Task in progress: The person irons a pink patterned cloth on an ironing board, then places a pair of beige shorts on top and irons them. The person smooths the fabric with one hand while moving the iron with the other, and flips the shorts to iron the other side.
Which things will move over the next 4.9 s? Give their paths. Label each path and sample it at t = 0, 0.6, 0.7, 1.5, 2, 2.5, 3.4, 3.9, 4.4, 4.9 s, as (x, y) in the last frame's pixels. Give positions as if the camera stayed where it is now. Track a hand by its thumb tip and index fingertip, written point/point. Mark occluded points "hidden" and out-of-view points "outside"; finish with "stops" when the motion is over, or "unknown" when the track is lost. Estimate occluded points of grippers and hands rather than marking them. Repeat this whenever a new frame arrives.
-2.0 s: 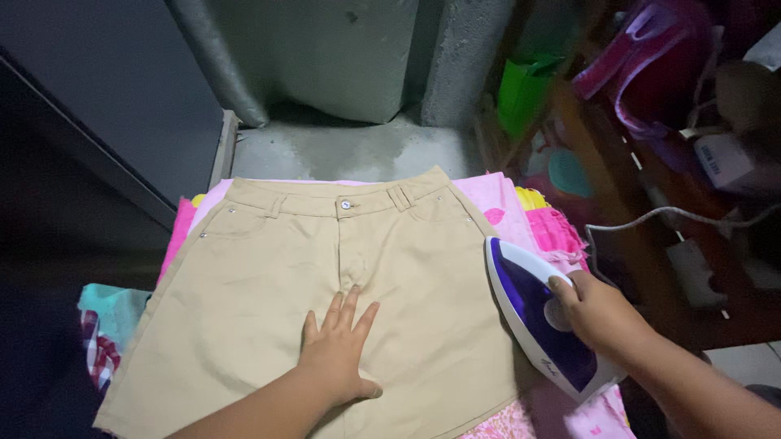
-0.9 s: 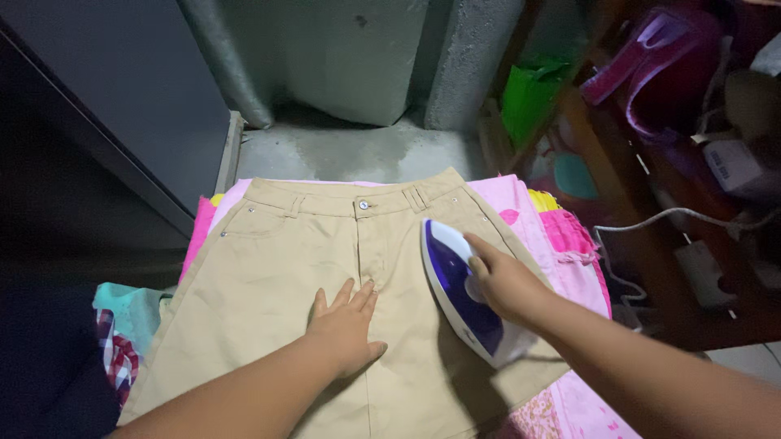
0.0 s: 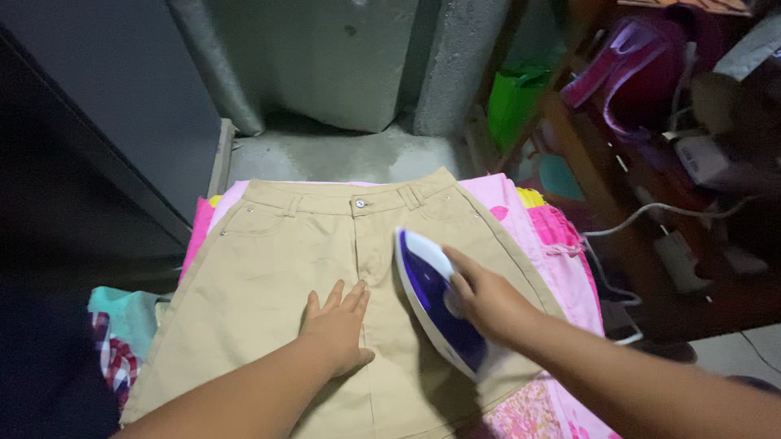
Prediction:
purple and white iron: (444, 302) (414, 289) (411, 276) (411, 280) (394, 280) (385, 291) (413, 406) outside outside (536, 395)
left hand: (367, 360)/(363, 290) (355, 359)/(359, 297) (353, 358)/(360, 300) (349, 358)/(358, 297) (338, 376)/(331, 289) (323, 386)/(323, 294) (334, 433)/(301, 355) (322, 437)/(299, 357) (296, 422)/(292, 347) outside/(335, 356)
right hand: (453, 278)/(447, 249) (415, 257)/(420, 232) (410, 240)/(413, 219) (411, 243)/(414, 220) (396, 249)/(402, 227) (388, 260)/(396, 236) (408, 362)/(414, 321) (415, 399)/(413, 355) outside/(420, 421) (530, 391)/(539, 363)

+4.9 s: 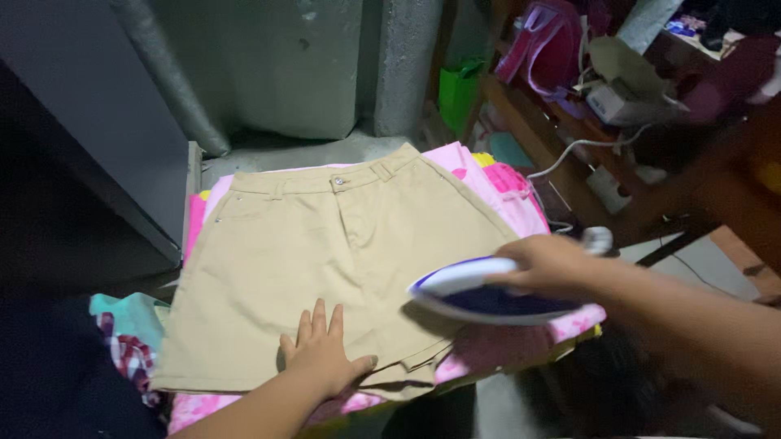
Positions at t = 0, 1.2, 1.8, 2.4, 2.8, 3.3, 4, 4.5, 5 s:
purple and white iron: (500, 293) (549, 253) (504, 225) (519, 240) (501, 222) (540, 261) (412, 355) (383, 373) (451, 358)
left hand: (373, 364)/(335, 305) (390, 372)/(336, 309) (423, 344)/(393, 293) (423, 345)/(393, 293) (422, 347)/(392, 293) (408, 350)/(373, 296) (255, 368)/(245, 332) (267, 376)/(227, 331) (245, 380)/(209, 334)
right hand: (494, 287)/(500, 271) (535, 235)/(538, 229) (495, 195)/(486, 179) (510, 212)/(499, 195) (495, 195)/(485, 182) (532, 232)/(522, 210) (416, 346)/(385, 329) (385, 376)/(356, 359) (448, 355)/(417, 327)

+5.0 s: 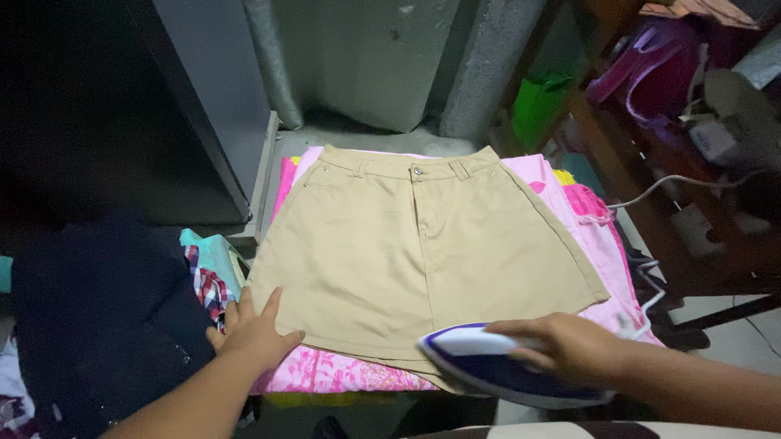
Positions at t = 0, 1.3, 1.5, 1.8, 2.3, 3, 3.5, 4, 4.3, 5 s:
purple and white iron: (512, 362) (331, 321) (332, 324) (337, 328) (379, 335) (388, 295) (369, 273) (373, 256) (316, 241) (391, 225)
left hand: (303, 340)/(277, 291) (261, 298)/(260, 302) (255, 303)/(254, 308) (248, 304)/(249, 309) (253, 310)/(253, 316) (237, 311)/(234, 315) (233, 319)/(236, 322) (237, 324)/(238, 331) (252, 328)/(250, 332) (294, 292)/(279, 241)
right hand: (511, 358)/(480, 325) (324, 307)/(313, 281) (326, 312)/(313, 286) (334, 316)/(318, 291) (377, 322)/(360, 293) (382, 283)/(366, 259) (365, 262)/(348, 242) (373, 243)/(359, 223) (313, 230)/(303, 212) (391, 215)/(380, 195)

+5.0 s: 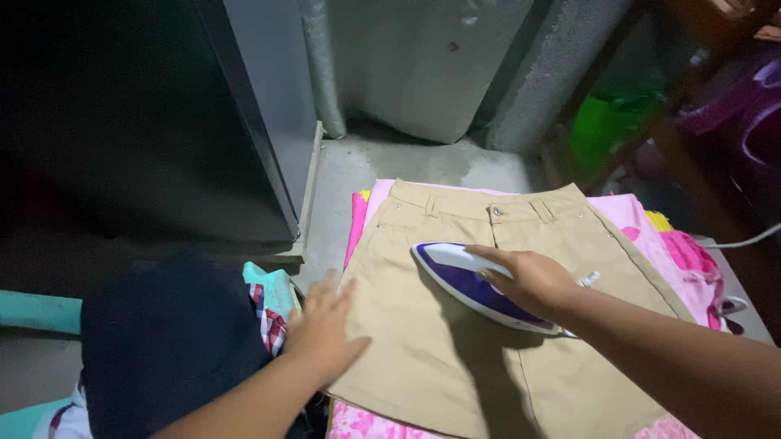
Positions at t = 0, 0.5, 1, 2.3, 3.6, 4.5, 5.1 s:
purple and white iron: (482, 285) (435, 263) (442, 260) (466, 242) (526, 286) (500, 311) (476, 310)
left hand: (363, 347)/(346, 287) (382, 382)/(379, 298) (383, 380)/(375, 291) (378, 381)/(369, 292) (381, 379)/(412, 296) (371, 386)/(383, 312) (365, 388)/(377, 314)
right hand: (483, 275)/(467, 248) (431, 246)/(417, 224) (437, 243)/(424, 220) (455, 216)/(453, 195) (521, 260)/(517, 236) (501, 277)/(502, 249) (475, 284)/(476, 253)

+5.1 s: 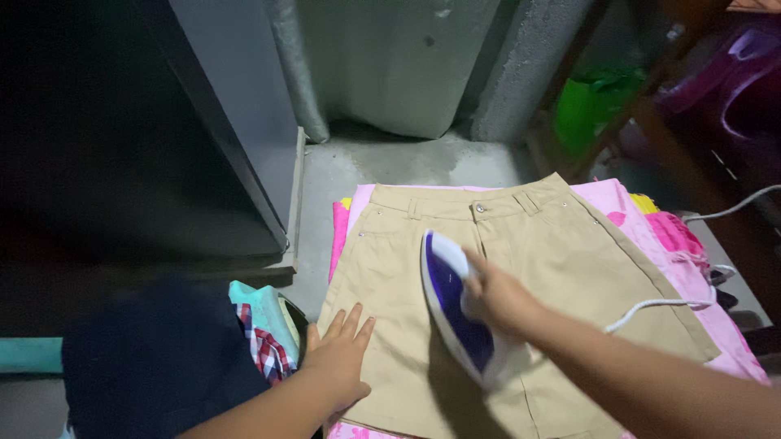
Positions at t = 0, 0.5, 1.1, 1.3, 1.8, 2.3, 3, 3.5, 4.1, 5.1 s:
purple and white iron: (469, 307) (443, 305) (435, 319) (417, 316) (398, 337) (401, 388) (404, 415) (568, 381) outside (752, 406)
left hand: (362, 396)/(370, 318) (365, 397)/(355, 314) (325, 367)/(311, 332) (321, 360)/(313, 355) (317, 363)/(315, 378) (312, 367)/(317, 372) (310, 369)/(314, 370) (305, 360)/(288, 358) (381, 389)/(371, 329) (533, 409)/(497, 334)
right hand: (466, 280)/(465, 249) (436, 274)/(433, 245) (431, 297)/(424, 265) (409, 290)/(400, 259) (391, 313)/(381, 282) (398, 366)/(380, 329) (410, 401)/(379, 365) (566, 352)/(545, 317) (618, 436)/(583, 392) (748, 375)/(717, 336)

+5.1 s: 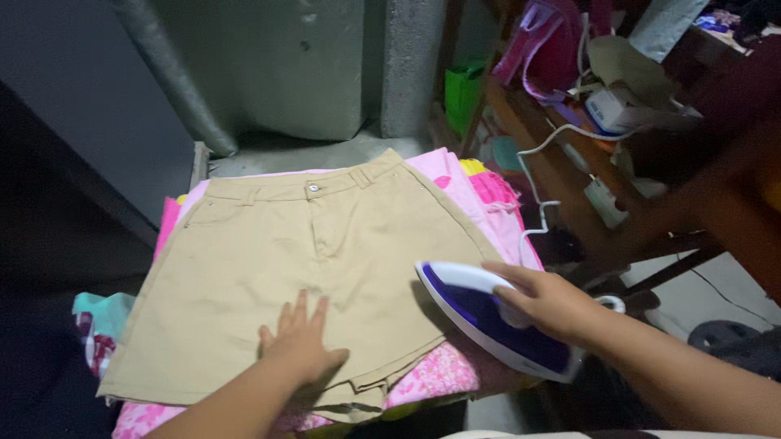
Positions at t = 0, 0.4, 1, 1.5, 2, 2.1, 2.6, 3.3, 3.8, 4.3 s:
purple and white iron: (500, 318) (405, 314) (407, 298) (411, 272) (423, 253) (416, 245) (455, 245) (483, 233) (475, 230) (438, 187)
left hand: (344, 358)/(320, 297) (353, 372)/(344, 310) (327, 373)/(336, 312) (324, 337)/(335, 298) (335, 292)/(334, 236) (335, 294)/(334, 237) stops
right hand: (492, 292)/(482, 266) (407, 292)/(397, 264) (401, 272)/(400, 242) (409, 248)/(405, 221) (418, 240)/(409, 207) (414, 232)/(404, 199) (458, 236)/(446, 204) (484, 222)/(477, 194) (472, 213)/(464, 186) (432, 170)/(427, 146)

